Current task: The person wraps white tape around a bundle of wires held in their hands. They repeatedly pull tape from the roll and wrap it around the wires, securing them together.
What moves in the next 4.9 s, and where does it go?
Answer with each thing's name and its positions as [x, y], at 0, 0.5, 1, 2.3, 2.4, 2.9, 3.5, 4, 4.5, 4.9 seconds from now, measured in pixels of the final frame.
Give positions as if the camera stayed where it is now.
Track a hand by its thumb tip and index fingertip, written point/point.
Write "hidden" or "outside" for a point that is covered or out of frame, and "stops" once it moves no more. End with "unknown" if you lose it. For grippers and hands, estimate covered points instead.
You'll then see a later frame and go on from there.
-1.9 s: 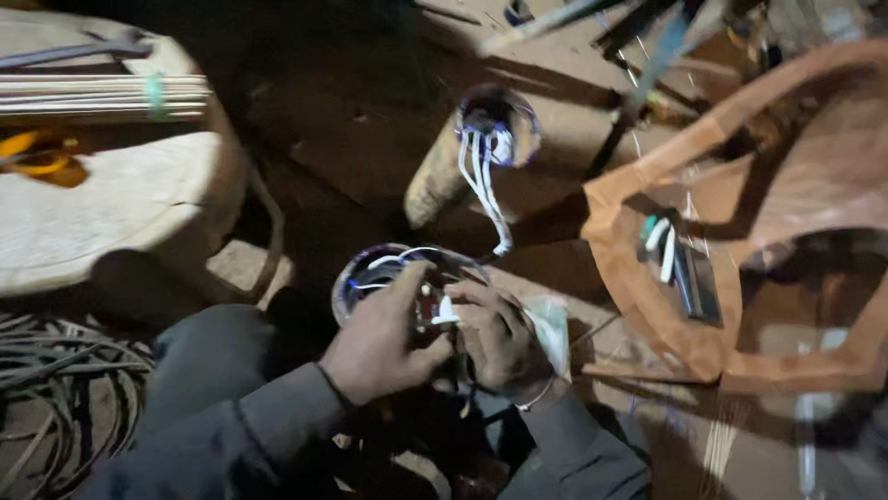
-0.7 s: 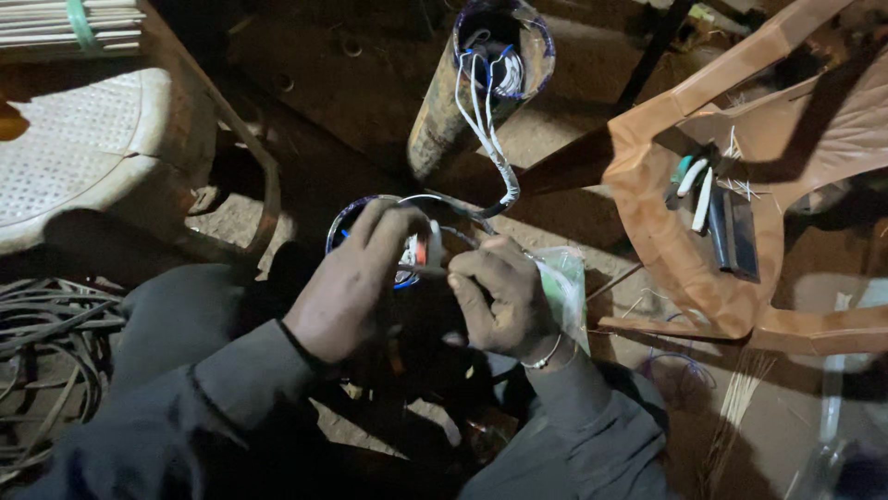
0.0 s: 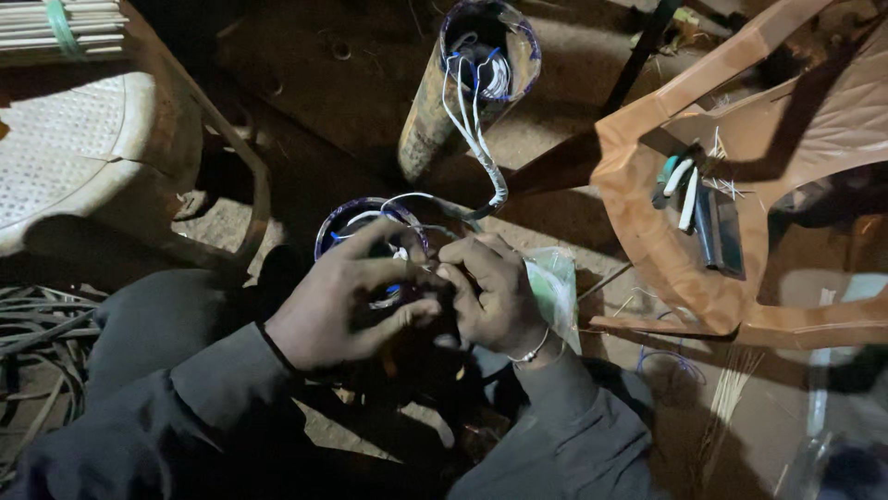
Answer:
white tape roll: [420, 252] [428, 256] [419, 279] [415, 238] [416, 219] [414, 232] [432, 225] [403, 240] [428, 213] [414, 227]
bundle of white wires with black cable: [438, 271] [450, 281] [456, 265] [430, 256] [423, 256] [445, 257] [435, 260] [438, 244] [448, 243] [439, 234]
left hand: [421, 325]/[427, 259] [430, 296]/[432, 220] [411, 326]/[419, 232] [404, 291]/[407, 207] [385, 275]/[400, 188] [428, 277]/[420, 213] [428, 269]/[421, 213] [422, 286]/[409, 221] [440, 255]/[432, 212] [421, 282]/[418, 218]
right hand: [453, 269]/[447, 256] [435, 297]/[434, 263] [449, 266]/[449, 257] [437, 256]/[438, 247] [436, 261]/[437, 255] [446, 261]/[440, 234] [449, 269]/[445, 252] [451, 247]/[447, 237] [460, 264]/[448, 229] [447, 243]/[444, 234]

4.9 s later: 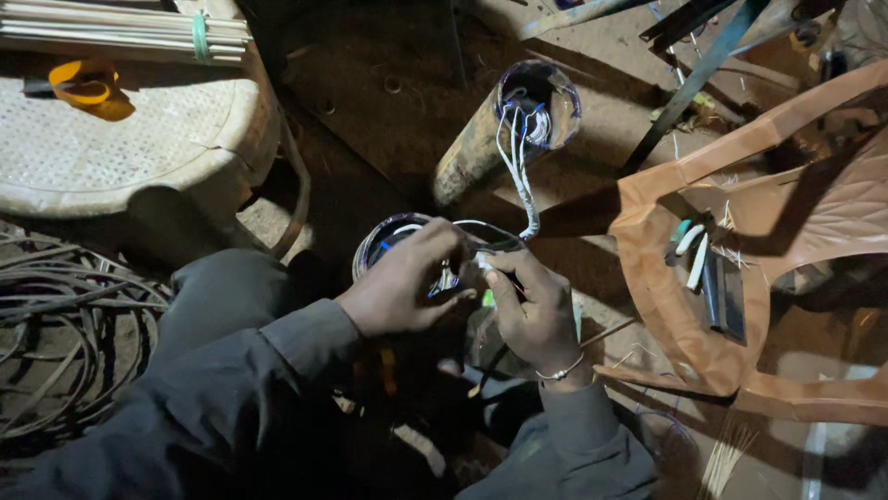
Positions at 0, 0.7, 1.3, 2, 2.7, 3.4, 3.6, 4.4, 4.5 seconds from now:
white tape roll: [463, 251] [455, 228] [469, 282] [450, 230] [453, 248] [455, 274] [449, 262] [460, 247] [451, 246]
bundle of white wires with black cable: [484, 261] [467, 262] [481, 251] [462, 262] [483, 277] [475, 285] [465, 282] [467, 281] [479, 277]
left hand: [461, 302]/[469, 245] [446, 278]/[446, 188] [467, 251]/[478, 248] [422, 271]/[444, 196] [474, 281]/[461, 218] [464, 309]/[466, 242] [467, 306]/[461, 244] [454, 291]/[451, 211] [463, 282]/[459, 243]
right hand: [491, 270]/[488, 262] [472, 271]/[477, 265] [495, 268]/[488, 241] [469, 268]/[471, 259] [498, 291]/[493, 253] [488, 286]/[486, 272] [478, 284]/[473, 268] [480, 286]/[482, 273] [487, 282]/[482, 268]

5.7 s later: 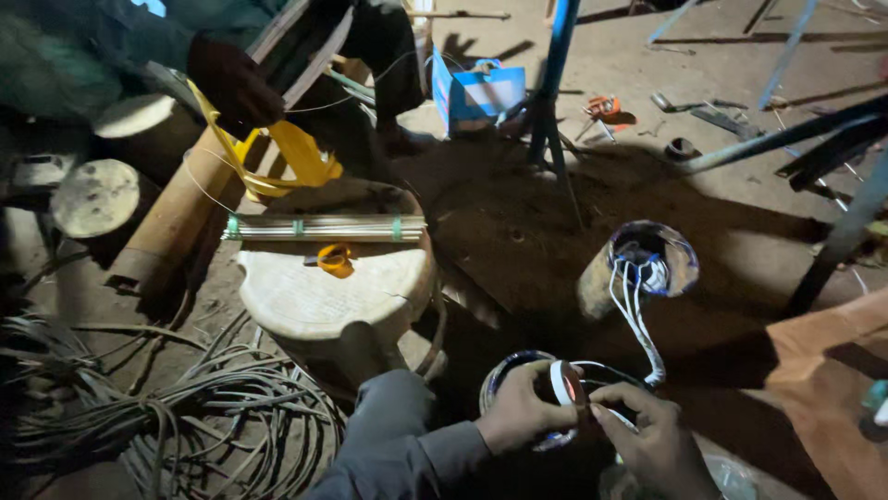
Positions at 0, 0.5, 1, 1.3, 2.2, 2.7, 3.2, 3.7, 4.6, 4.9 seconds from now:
white tape roll: [565, 385] [579, 391] [578, 378] [583, 411] [568, 392] [588, 403] [581, 373] [580, 407] [571, 378] [573, 387]
bundle of white wires with black cable: [599, 407] [596, 403] [614, 405] [611, 398] [604, 387] [606, 395] [606, 393] [606, 392] [595, 412] [615, 408]
left hand: [585, 417]/[582, 378] [587, 426]/[570, 374] [597, 414]/[577, 365] [588, 438]/[587, 384] [591, 421]/[579, 366] [597, 423]/[573, 387] [591, 407]/[575, 361] [593, 443]/[586, 386] [576, 411]/[574, 378] [588, 421]/[583, 374]
right hand: [602, 413]/[595, 398] [603, 408]/[595, 399] [601, 409]/[600, 396] [605, 394]/[599, 381] [604, 393]/[600, 379] [606, 395]/[599, 388] [606, 411]/[597, 388] [604, 393]/[599, 379] [602, 412]/[606, 401] [612, 408]/[607, 392]

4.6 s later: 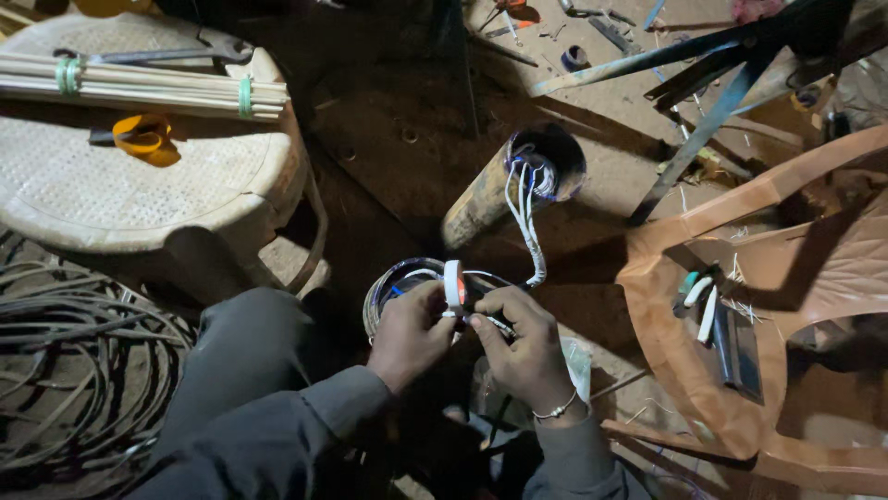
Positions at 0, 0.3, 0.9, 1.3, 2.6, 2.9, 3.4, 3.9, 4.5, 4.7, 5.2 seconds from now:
white tape roll: [454, 285] [455, 294] [462, 316] [458, 288] [447, 291] [427, 319] [433, 295] [430, 296] [441, 290] [440, 281] [433, 336]
bundle of white wires with black cable: [475, 318] [493, 312] [487, 316] [483, 317] [474, 317] [468, 304] [464, 319] [467, 304] [463, 317] [469, 305] [467, 304]
left hand: [456, 317]/[456, 285] [467, 326]/[465, 280] [469, 342]/[452, 308] [468, 319]/[459, 283] [456, 313]/[448, 292] [446, 343]/[443, 292] [445, 326]/[436, 294] [452, 314]/[443, 285] [454, 315]/[445, 285] [457, 301]/[453, 286] [465, 338]/[455, 311]
right hand: [481, 317]/[486, 307] [490, 313]/[487, 298] [487, 322]/[481, 312] [482, 321]/[482, 306] [476, 323]/[471, 311] [468, 303]/[462, 296] [468, 319]/[459, 314] [471, 303]/[463, 293] [466, 320]/[463, 308] [472, 313]/[463, 300] [475, 303]/[464, 301]

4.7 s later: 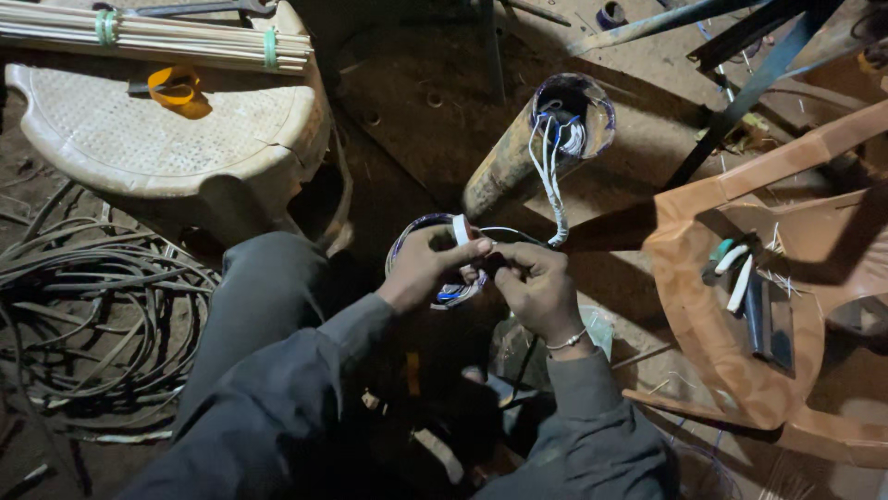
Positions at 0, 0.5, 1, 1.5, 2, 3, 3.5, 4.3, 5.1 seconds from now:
white tape roll: [462, 233] [454, 285] [458, 239] [466, 290] [457, 247] [441, 246] [436, 234] [440, 242] [457, 285]
bundle of white wires with black cable: [491, 257] [489, 256] [489, 260] [493, 257] [485, 266] [458, 262] [466, 239] [467, 255] [481, 256]
left hand: [479, 253]/[475, 240] [487, 289]/[476, 260] [469, 256]/[469, 240] [478, 306]/[468, 262] [471, 273]/[467, 247] [451, 264]/[430, 235] [460, 246]/[449, 216] [457, 260]/[453, 230] [467, 290]/[456, 263]
right hand: [494, 265]/[485, 252] [498, 255]/[486, 253] [485, 265]/[478, 253] [482, 258]/[478, 251] [483, 271]/[476, 262] [461, 258]/[460, 250] [458, 242]/[460, 228] [466, 255]/[467, 246] [471, 255]/[474, 252]

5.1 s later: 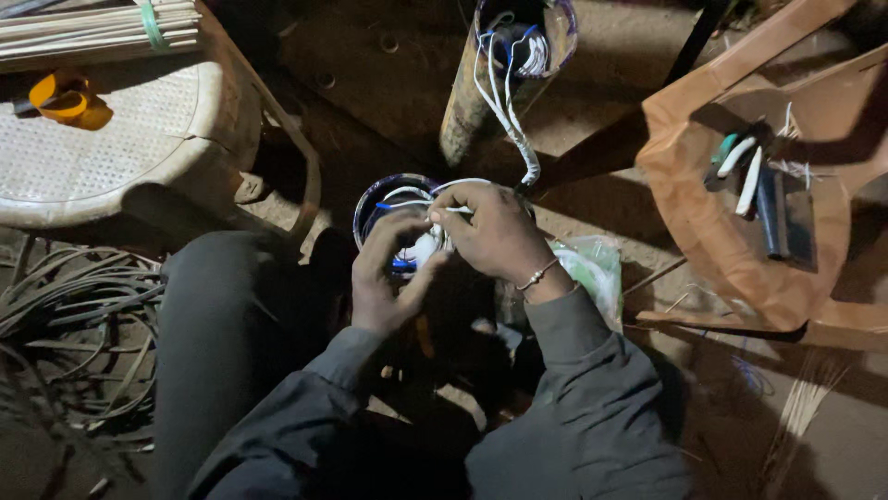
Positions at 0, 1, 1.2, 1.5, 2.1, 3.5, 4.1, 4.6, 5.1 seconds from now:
white tape roll: [427, 250] [400, 220] [406, 215] [422, 243] hidden [437, 286] [480, 321] [496, 326] [502, 333]
bundle of white wires with black cable: [447, 212] [429, 237] [440, 223] [442, 212] [410, 229] [421, 245] [435, 224] [424, 233] [419, 241]
left hand: [440, 253]/[421, 225] [419, 243]/[401, 216] [411, 252]/[401, 212] [374, 235]/[379, 225] [443, 259]/[450, 248] [446, 271]/[453, 277] [487, 330]/[482, 327] [507, 329]/[500, 327] [515, 332]/[506, 332]
right hand: [433, 213]/[438, 209] [431, 236]/[434, 228] [429, 230]/[433, 222] [429, 216]/[433, 210] [401, 252]/[422, 242] [417, 256]/[435, 251] [432, 223]/[451, 228] [435, 250]/[429, 234] [417, 256]/[417, 245]

